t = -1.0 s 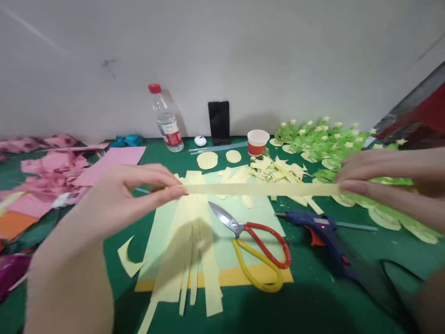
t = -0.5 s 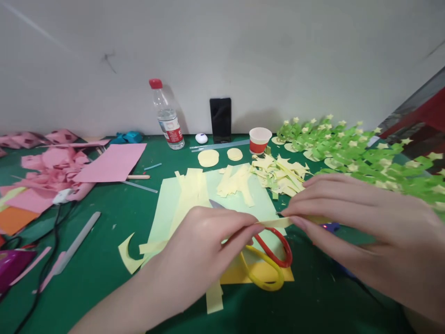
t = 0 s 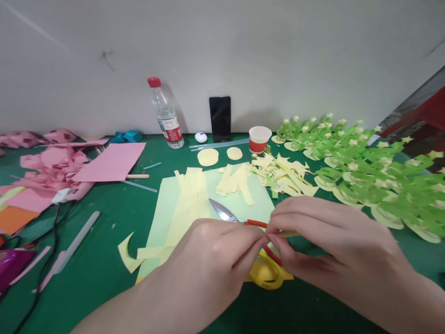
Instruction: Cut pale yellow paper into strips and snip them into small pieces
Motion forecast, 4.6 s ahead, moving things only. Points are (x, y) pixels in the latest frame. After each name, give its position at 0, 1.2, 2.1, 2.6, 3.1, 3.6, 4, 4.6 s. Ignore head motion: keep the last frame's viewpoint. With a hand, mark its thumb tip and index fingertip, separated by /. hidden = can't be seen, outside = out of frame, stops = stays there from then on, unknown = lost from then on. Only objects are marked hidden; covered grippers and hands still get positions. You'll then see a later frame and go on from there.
long pale yellow paper strip: (159, 252) (157, 244) (240, 224) (235, 197) (247, 213) (247, 217) (254, 213) (259, 220)
left hand: (254, 239)/(260, 258) (248, 239)/(254, 259) (229, 222)/(227, 242) (209, 205)/(210, 233) (225, 221)/(222, 249) (247, 219)/(250, 230) (241, 216)/(241, 245) (251, 227)/(259, 238)
right hand: (279, 222)/(273, 246) (276, 225)/(267, 247) (312, 209)/(318, 227) unknown

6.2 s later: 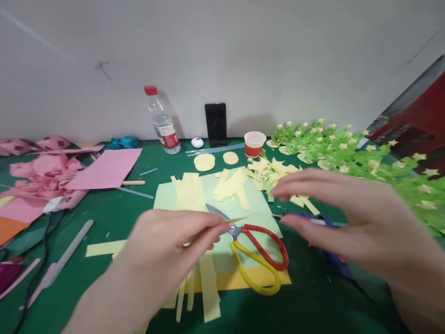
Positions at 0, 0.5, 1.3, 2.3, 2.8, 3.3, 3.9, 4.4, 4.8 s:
long pale yellow paper strip: (229, 221) (160, 241) (260, 193) (258, 228) (253, 217) (307, 181) (261, 213) (253, 202) (225, 194)
left hand: (220, 228)/(221, 241) (245, 229)/(251, 238) (209, 193)/(212, 201) (260, 220)/(267, 227) (245, 215)/(253, 224) (189, 165)/(191, 168) (249, 220)/(256, 219) (230, 219)/(240, 212) (216, 207)/(224, 207)

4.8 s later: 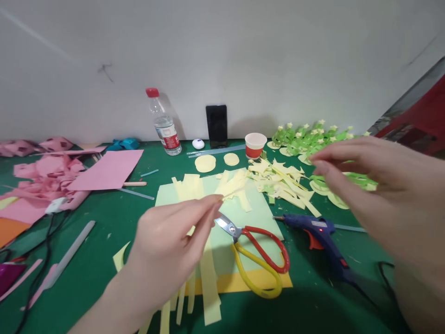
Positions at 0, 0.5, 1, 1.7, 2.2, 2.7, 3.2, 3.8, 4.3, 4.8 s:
long pale yellow paper strip: (226, 196) (250, 195) (258, 177) (193, 166) (214, 175) hidden hidden (214, 162) (231, 201) (236, 207)
scissors with red and yellow handles: (244, 241) (244, 241) (244, 241) (244, 241) (239, 242) (242, 241) (264, 229) (305, 196) (271, 211) (277, 211)
left hand: (217, 209)/(225, 208) (215, 199)/(224, 208) (211, 194)/(211, 191) (201, 164)/(199, 186) (214, 183)/(211, 176) unknown
right hand: (315, 167)/(305, 170) (286, 201)/(280, 212) (289, 200)/(304, 224) (250, 215)/(269, 245) (259, 262)/(241, 245) (238, 255)/(241, 245) (257, 231)/(253, 233) (290, 208)/(282, 204) (246, 220)/(242, 208) (250, 221)/(246, 206)

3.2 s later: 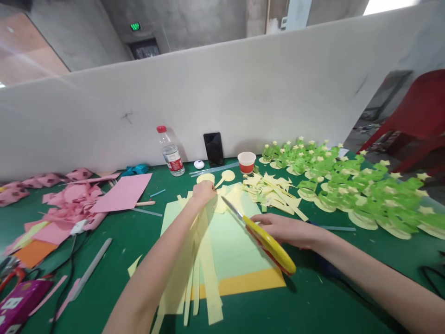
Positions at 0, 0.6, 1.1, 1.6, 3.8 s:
long pale yellow paper strip: hidden (213, 179) (225, 209) (229, 213) (189, 197)
scissors with red and yellow handles: (254, 231) (277, 199) (255, 213) (259, 213) hidden
right hand: (248, 233)/(246, 236) (268, 210)/(262, 208) (234, 221)/(234, 214) (238, 222)/(237, 213) unknown

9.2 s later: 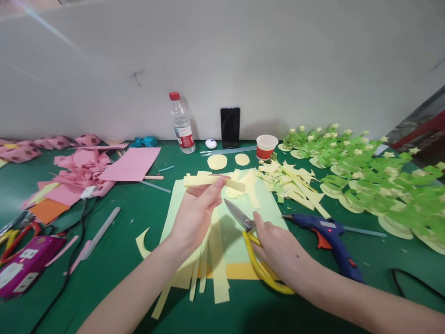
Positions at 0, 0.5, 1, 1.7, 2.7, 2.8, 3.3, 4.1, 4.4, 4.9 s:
long pale yellow paper strip: (214, 181) (234, 196) (281, 185) (283, 187) (294, 201) (291, 201) (294, 206) (285, 206) (288, 205) (274, 191)
left hand: (230, 177)/(226, 186) (247, 191)/(245, 203) (270, 204)/(271, 179) (285, 183)/(313, 197) (295, 191)/(345, 198) (297, 190)/(339, 195) (307, 211)/(325, 227) (276, 171)/(268, 204) (278, 183)/(265, 212) (262, 168)/(253, 197)
right hand: (258, 241)/(251, 218) (251, 205)/(245, 217) (306, 172)/(330, 213) (317, 158)/(337, 194) (289, 150)/(301, 183) (286, 152)/(293, 179) (286, 150)/(294, 167) (277, 162)/(285, 180) (280, 175)/(309, 207) (271, 179)/(294, 203)

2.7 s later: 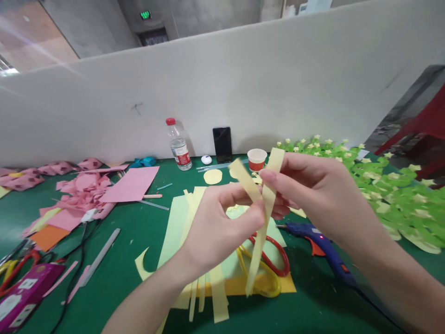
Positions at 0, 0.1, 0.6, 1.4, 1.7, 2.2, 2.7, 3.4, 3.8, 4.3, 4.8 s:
long pale yellow paper strip: (263, 213) (261, 214) (268, 217) (264, 217) (265, 216) (254, 205) (259, 209) (260, 206) (260, 208) (263, 209) (255, 205)
left hand: (266, 205)/(298, 209) (268, 204)/(295, 206) (279, 221)/(293, 234) (254, 187)/(250, 216) (256, 197)/(247, 224) (244, 185)/(236, 211) (255, 193)/(242, 219) (255, 194)/(246, 220) (256, 197)/(243, 220) (258, 200)/(242, 218) (248, 188)/(237, 214)
right hand: (255, 173)/(267, 198) (253, 175)/(261, 195) (258, 171)/(265, 184) (256, 179)/(263, 195) (257, 191)/(281, 217) (251, 195)/(270, 214) (253, 203)/(263, 213) (248, 200)/(260, 213) (252, 200)/(262, 215) (255, 209)/(261, 215) (250, 198)/(267, 215)

